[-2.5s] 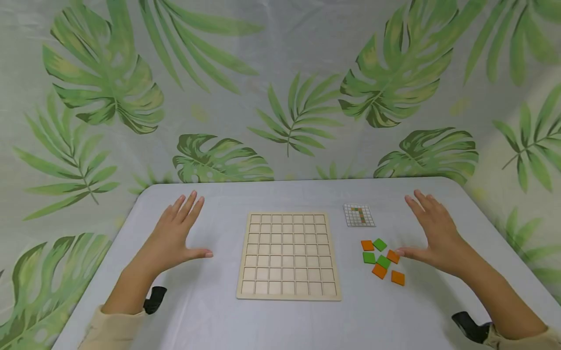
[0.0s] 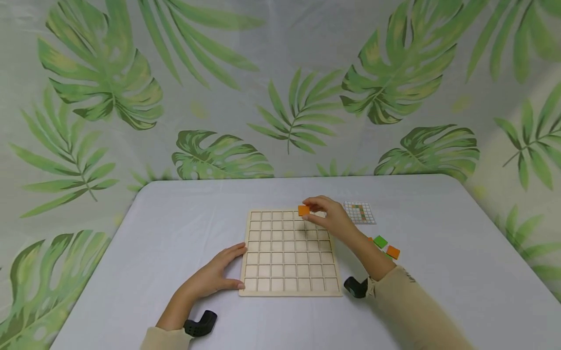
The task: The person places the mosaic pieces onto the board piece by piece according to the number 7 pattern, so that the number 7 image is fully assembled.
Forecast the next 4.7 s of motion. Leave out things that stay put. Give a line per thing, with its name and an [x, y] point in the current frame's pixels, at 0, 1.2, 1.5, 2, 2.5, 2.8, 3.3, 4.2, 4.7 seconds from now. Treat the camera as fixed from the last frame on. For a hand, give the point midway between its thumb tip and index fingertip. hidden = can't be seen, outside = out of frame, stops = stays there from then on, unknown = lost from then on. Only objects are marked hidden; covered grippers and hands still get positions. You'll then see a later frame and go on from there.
orange square tile: [303, 210] [276, 225] stops
green square tile: [370, 254] [370, 254] [370, 254] [370, 254] [370, 254] [369, 254] [367, 252] [309, 208] [291, 221]
right hand: [306, 211] [280, 223] [289, 219] [333, 229] [368, 250] [373, 255] [371, 251] [314, 208] [295, 220]

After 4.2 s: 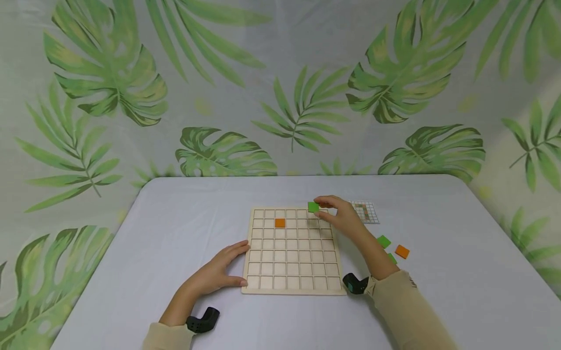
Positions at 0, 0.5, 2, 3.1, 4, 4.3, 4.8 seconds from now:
green square tile: [313, 207] [294, 220] stops
orange square tile: [371, 243] [371, 243] [371, 243] [369, 231] [312, 205] [303, 221] [303, 223]
right hand: [318, 207] [298, 218] [360, 226] [371, 230] [316, 207] [306, 218] [306, 221]

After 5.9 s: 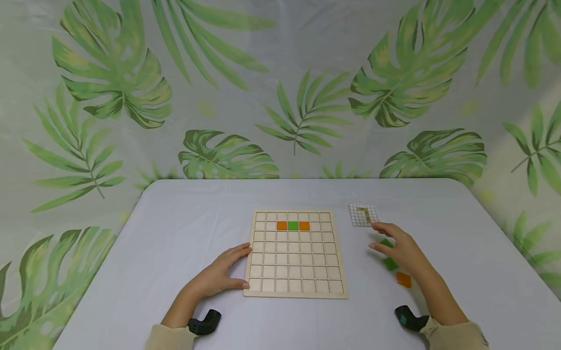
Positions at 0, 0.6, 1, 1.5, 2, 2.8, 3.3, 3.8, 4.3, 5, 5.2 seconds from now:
green square tile: [386, 243] [387, 245] [382, 239] [349, 218] [310, 219] [305, 236] stops
orange square tile: [404, 279] [404, 279] [404, 279] [404, 279] [404, 279] [404, 279] [404, 279] [404, 279] [404, 279] [399, 276] [393, 266]
right hand: [372, 234] [386, 244] [382, 238] [350, 219] [314, 219] [308, 235] [331, 221] [376, 239] [401, 267] [404, 274] [395, 266]

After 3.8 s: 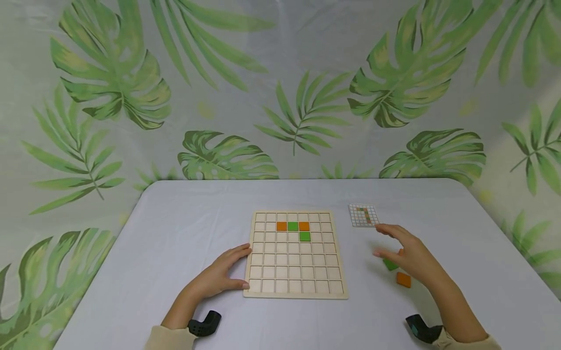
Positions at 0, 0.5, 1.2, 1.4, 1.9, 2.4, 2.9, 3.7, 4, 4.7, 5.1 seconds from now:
orange square tile: [403, 279] [403, 279] [399, 276] [392, 266] [352, 241] [313, 240] [306, 247] stops
green square tile: [390, 264] [390, 264] [390, 264] [390, 264] [390, 264] [390, 264] [390, 264] [390, 264] [390, 264] [388, 262] [374, 251]
right hand: [376, 239] [401, 267] [403, 275] [395, 266] [356, 241] [318, 240] [309, 247] [358, 244] [383, 253] [389, 261] [377, 252]

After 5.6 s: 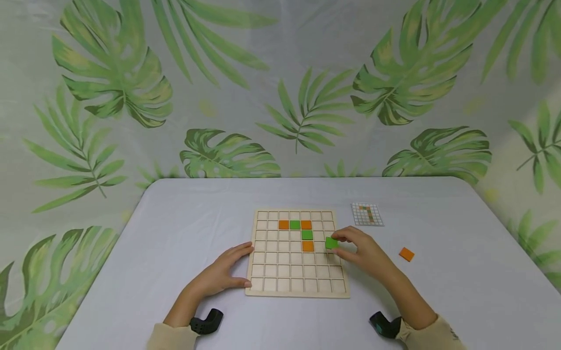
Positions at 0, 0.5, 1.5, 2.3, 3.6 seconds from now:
green square tile: [332, 243] [311, 257] stops
orange square tile: [407, 254] [407, 254] [407, 254] [407, 254] [374, 244]
right hand: [334, 244] [314, 256] [337, 244] [404, 250] [374, 244]

